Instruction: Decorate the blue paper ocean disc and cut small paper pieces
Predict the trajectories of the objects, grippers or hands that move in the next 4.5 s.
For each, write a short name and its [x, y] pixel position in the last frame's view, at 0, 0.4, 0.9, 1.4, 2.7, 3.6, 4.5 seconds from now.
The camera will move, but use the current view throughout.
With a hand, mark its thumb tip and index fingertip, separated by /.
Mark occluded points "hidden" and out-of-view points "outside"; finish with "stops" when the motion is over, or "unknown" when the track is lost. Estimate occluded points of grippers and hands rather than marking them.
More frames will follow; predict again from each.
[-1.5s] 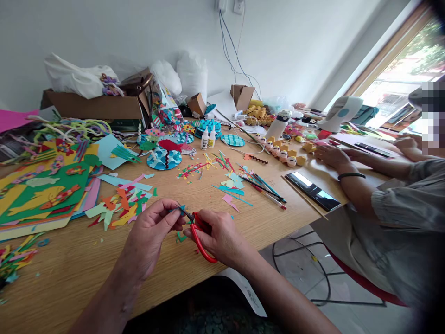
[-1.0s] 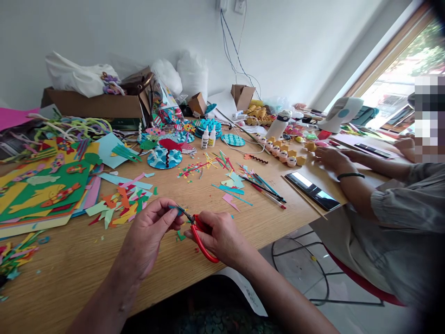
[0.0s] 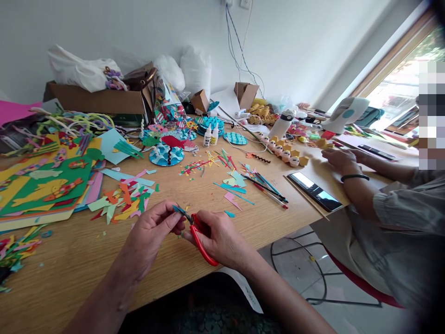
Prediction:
left hand: [183, 213]/[185, 217] [185, 215]/[187, 219] [183, 216]/[183, 219] [179, 212]/[176, 213] [180, 212]/[177, 213] [179, 215]/[179, 219] [178, 217]/[175, 218]

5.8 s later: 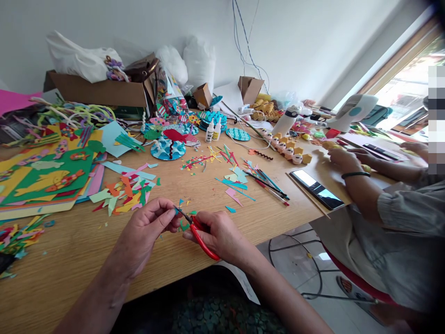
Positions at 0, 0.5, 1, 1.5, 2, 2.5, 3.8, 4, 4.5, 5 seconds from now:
red-handled scissors: [197, 231] [199, 207] [194, 205] [194, 227] [191, 230] [192, 230] [186, 205] [189, 204] stops
left hand: [179, 211]/[178, 212] [180, 212]/[176, 219] [174, 209]/[178, 216] [172, 208]/[170, 210] [174, 210]/[174, 211] [176, 211]/[177, 212] [179, 215]/[174, 224] [179, 214]/[176, 219] stops
right hand: [180, 236]/[201, 239] [178, 220]/[191, 214] [179, 213]/[188, 211] [179, 228]/[198, 229] [175, 234]/[195, 232] [176, 233]/[199, 234] [177, 214]/[182, 213] [177, 213]/[183, 212] stops

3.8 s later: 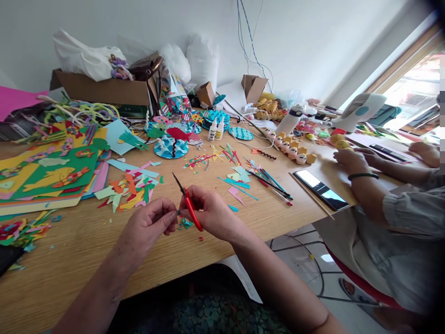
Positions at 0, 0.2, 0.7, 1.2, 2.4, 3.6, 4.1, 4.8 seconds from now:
red-handled scissors: [189, 203] [192, 202] [192, 203] [193, 201] [192, 227] [193, 224] [203, 216] [232, 208]
small teal paper piece: [178, 212] [178, 210] [179, 211] [180, 208] [171, 207] [166, 209] [174, 192] [188, 164]
left hand: [183, 212]/[177, 221] [183, 211]/[179, 216] [182, 210]/[179, 217] [182, 209]/[180, 217] [173, 209]/[173, 211] [167, 208]/[165, 210] [175, 193]/[173, 194] [187, 163]/[189, 167]
right hand: [180, 212]/[185, 211] [180, 211]/[186, 209] [181, 212]/[188, 211] [178, 210]/[188, 209] [176, 231]/[194, 228] [179, 230]/[196, 230] [190, 216]/[204, 221] [221, 206]/[234, 212]

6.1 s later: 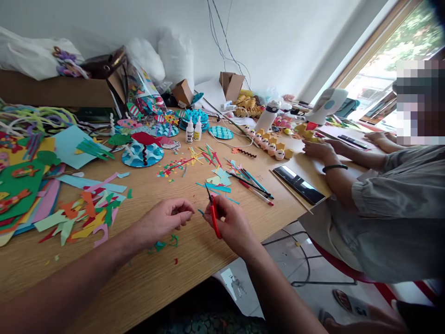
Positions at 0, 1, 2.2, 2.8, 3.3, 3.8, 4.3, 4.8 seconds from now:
red-handled scissors: [213, 212] [175, 207] [166, 225] [169, 215] [172, 245] [168, 247] [169, 246] [165, 248]
small teal paper piece: [202, 212] [159, 213] hidden [146, 227] [138, 223] [142, 226] [138, 230] [132, 229]
left hand: [195, 215]/[195, 217] [161, 217]/[162, 209] [152, 232]/[152, 242] [155, 229]/[156, 234] [142, 224]/[143, 222] [147, 228]/[148, 228] [144, 229]/[142, 229] [139, 225]/[136, 226]
right hand: [206, 214]/[210, 216] [159, 215]/[169, 213] [152, 233]/[159, 232] [144, 224]/[159, 218] [154, 249]/[175, 246] [148, 251]/[174, 247] [150, 251]/[177, 248] [142, 259]/[168, 251]

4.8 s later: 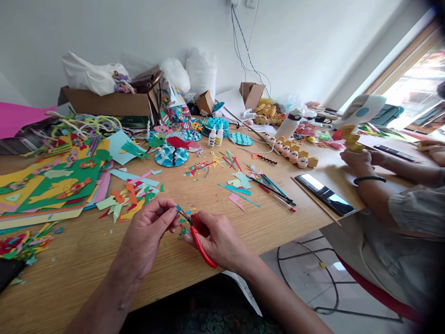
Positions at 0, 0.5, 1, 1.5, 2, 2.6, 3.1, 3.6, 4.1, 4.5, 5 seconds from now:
red-handled scissors: [197, 233] [197, 233] [197, 234] [198, 233] [197, 233] [197, 236] [200, 231] [186, 211] [194, 207] [198, 232] [197, 234]
left hand: [181, 209]/[178, 209] [185, 210]/[180, 209] [183, 211]/[179, 209] [179, 210]/[174, 208] [179, 212]/[177, 212] [180, 218]/[180, 216] [178, 216]/[175, 218] [185, 223]/[182, 222] [183, 215]/[184, 220] [179, 211]/[179, 212] [179, 215]/[182, 217]
right hand: [180, 238]/[199, 236] [178, 234]/[199, 235] [179, 236]/[202, 239] [180, 237]/[201, 239] [178, 239]/[202, 239] [181, 243]/[204, 240] [184, 240]/[201, 237] [181, 219]/[192, 218] [184, 213]/[191, 214] [182, 234]/[202, 234] [180, 239]/[201, 238]

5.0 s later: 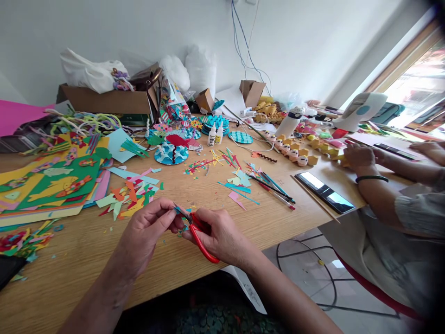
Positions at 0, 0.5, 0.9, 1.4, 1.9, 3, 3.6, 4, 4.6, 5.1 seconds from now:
red-handled scissors: [197, 231] [198, 233] [199, 234] [199, 234] [198, 236] [200, 238] [206, 230] [233, 213] [249, 206] [256, 193]
small teal paper piece: [177, 210] [176, 212] [175, 212] [174, 211] [175, 215] [173, 215] [169, 205] [190, 173] [189, 171] hidden
left hand: [179, 212]/[182, 214] [177, 212]/[180, 214] [177, 212]/[177, 214] [176, 212]/[174, 212] [176, 216]/[178, 220] [174, 216]/[173, 218] [171, 207]/[167, 208] [191, 176]/[188, 178] [186, 168]/[186, 170] [208, 186]/[209, 193]
right hand: [180, 236]/[200, 235] [180, 238]/[203, 239] [181, 238]/[204, 238] [181, 238]/[205, 239] [180, 242]/[202, 240] [182, 241]/[206, 242] [191, 232]/[208, 235] [220, 208]/[236, 217] [239, 201]/[247, 207] [256, 192]/[255, 194]

